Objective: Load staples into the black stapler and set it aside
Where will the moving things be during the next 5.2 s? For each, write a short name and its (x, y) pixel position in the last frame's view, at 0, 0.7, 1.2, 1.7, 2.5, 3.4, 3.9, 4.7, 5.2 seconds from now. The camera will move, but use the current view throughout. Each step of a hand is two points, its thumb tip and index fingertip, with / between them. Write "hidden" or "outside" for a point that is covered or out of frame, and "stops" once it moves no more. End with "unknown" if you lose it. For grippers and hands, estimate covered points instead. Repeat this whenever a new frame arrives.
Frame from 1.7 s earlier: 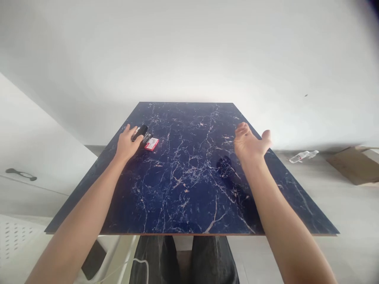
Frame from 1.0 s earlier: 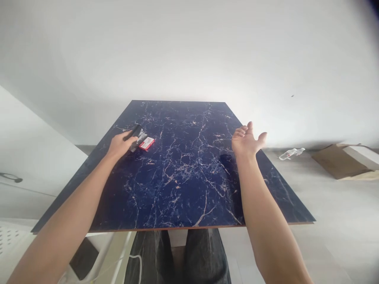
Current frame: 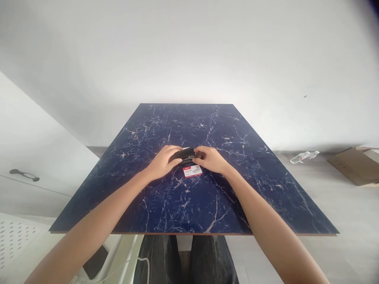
black stapler: (183, 155) (176, 149) (178, 152) (184, 155) (184, 158) stops
silver strip of staples: hidden (189, 163) (195, 158) (201, 156) (212, 154) (199, 154) (201, 157) (198, 160) (199, 160)
left hand: (181, 158)/(184, 152) (174, 149)/(173, 145) (175, 152)/(175, 148) (183, 162)/(183, 148) (178, 163)/(182, 155) stops
right hand: (195, 159)/(194, 156) (193, 164)/(193, 161) (196, 159)/(198, 159) (192, 163)/(196, 162) (213, 151)/(214, 149) (201, 157)/(199, 155) (203, 159)/(201, 155) (202, 161)/(198, 156) (201, 162)/(198, 160)

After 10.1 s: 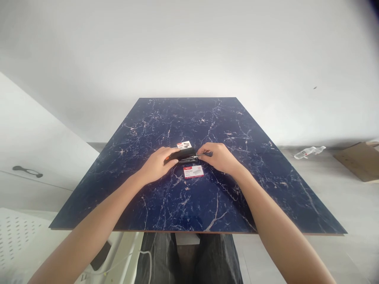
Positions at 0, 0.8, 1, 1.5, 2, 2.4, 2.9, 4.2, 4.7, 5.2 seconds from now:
black stapler: (182, 155) (181, 155) (181, 155) (183, 155) (183, 155) (183, 156) (177, 157) (190, 153) stops
red and white staple box: (193, 171) (193, 171) (193, 171) (193, 171) (193, 171) (193, 171) (193, 171) (197, 178) (199, 183) (174, 161)
silver strip of staples: (198, 155) (184, 161) (193, 153) (197, 154) (197, 155) (197, 156) (199, 155) hidden hidden hidden
left hand: (176, 160)/(179, 150) (184, 163)/(184, 161) (180, 160)/(180, 157) (173, 156)/(177, 152) (174, 157)/(177, 153) (174, 158)/(178, 154) (169, 167)/(166, 161) (189, 180)/(188, 178) (195, 191)/(195, 189) (184, 175)/(185, 160)
right hand: (202, 155)/(199, 155) (187, 164)/(185, 162) (198, 155)/(196, 154) (202, 155)/(200, 157) (201, 156)/(199, 157) (201, 157)/(198, 159) (211, 160)/(213, 162) (203, 148)/(208, 155) stops

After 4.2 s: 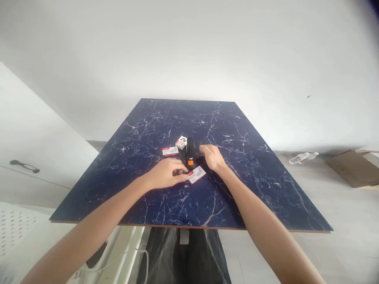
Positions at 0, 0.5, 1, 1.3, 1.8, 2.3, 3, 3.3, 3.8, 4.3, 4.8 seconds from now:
red and white staple box: (197, 174) (199, 178) (177, 156) (182, 156) (188, 158) (188, 158) (188, 158) (188, 158) (188, 158) (185, 165) (185, 167)
red and white staple box: (170, 151) (170, 151) (171, 154) (172, 155) (173, 156) (177, 153) (182, 159) stops
left hand: (189, 177)/(188, 175) (194, 188)/(195, 186) (185, 172)/(185, 158) (188, 170)/(189, 153) (174, 155)/(173, 153) (178, 162)/(178, 148) (183, 171)/(183, 148) (177, 151)/(175, 136) (180, 155)/(182, 145) (181, 168)/(184, 147) (181, 171)/(184, 146)
right hand: (203, 148)/(208, 154) (202, 148)/(207, 154) (201, 149)/(207, 155) (201, 151)/(206, 157) (200, 157)/(200, 168) (199, 156)/(201, 168) (198, 157)/(203, 167) (198, 156)/(203, 166) (198, 156)/(200, 167) (198, 156)/(200, 167) (199, 155)/(199, 162)

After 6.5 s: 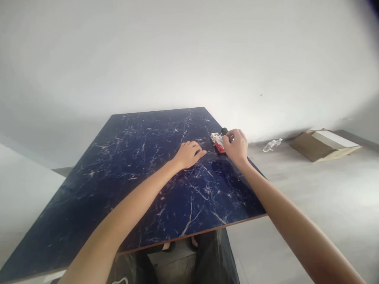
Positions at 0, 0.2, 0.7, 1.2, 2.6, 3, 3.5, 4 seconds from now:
left hand: (207, 152)/(203, 152) (176, 169)/(169, 176) (136, 146)/(148, 155) (128, 149)/(144, 152) (162, 158)/(159, 168) (167, 162)/(160, 171) (164, 158)/(160, 167) (162, 157)/(158, 167)
right hand: (226, 138)/(224, 136) (185, 156)/(191, 162) (176, 151)/(181, 163) (176, 150)/(180, 162) (173, 153)/(177, 166) (170, 152)/(175, 166) (175, 146)/(173, 161) (184, 143)/(179, 156)

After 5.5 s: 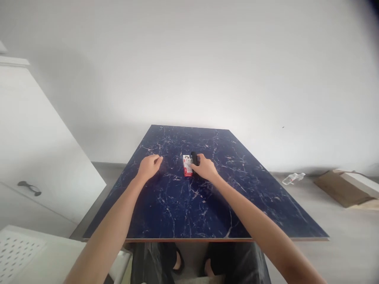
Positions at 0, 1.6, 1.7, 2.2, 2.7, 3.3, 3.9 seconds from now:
black stapler: (195, 160) (171, 159) (171, 157) (169, 154) (168, 155) (168, 155) (166, 161)
red and white staple box: (188, 168) hidden hidden hidden hidden hidden (156, 163)
small white box with a picture: (187, 159) (163, 154) stops
left hand: (162, 157)/(159, 165) (167, 154)/(167, 146) (170, 158)/(168, 148) (159, 159)/(167, 154) (165, 159)/(164, 154) (166, 160)/(165, 150) (156, 168)/(156, 160)
right hand: (191, 165)/(196, 157) (181, 146)/(175, 148) (181, 146)/(175, 148) (183, 146)/(176, 148) (181, 147)/(174, 149) (174, 150)/(171, 148) (177, 153)/(174, 150)

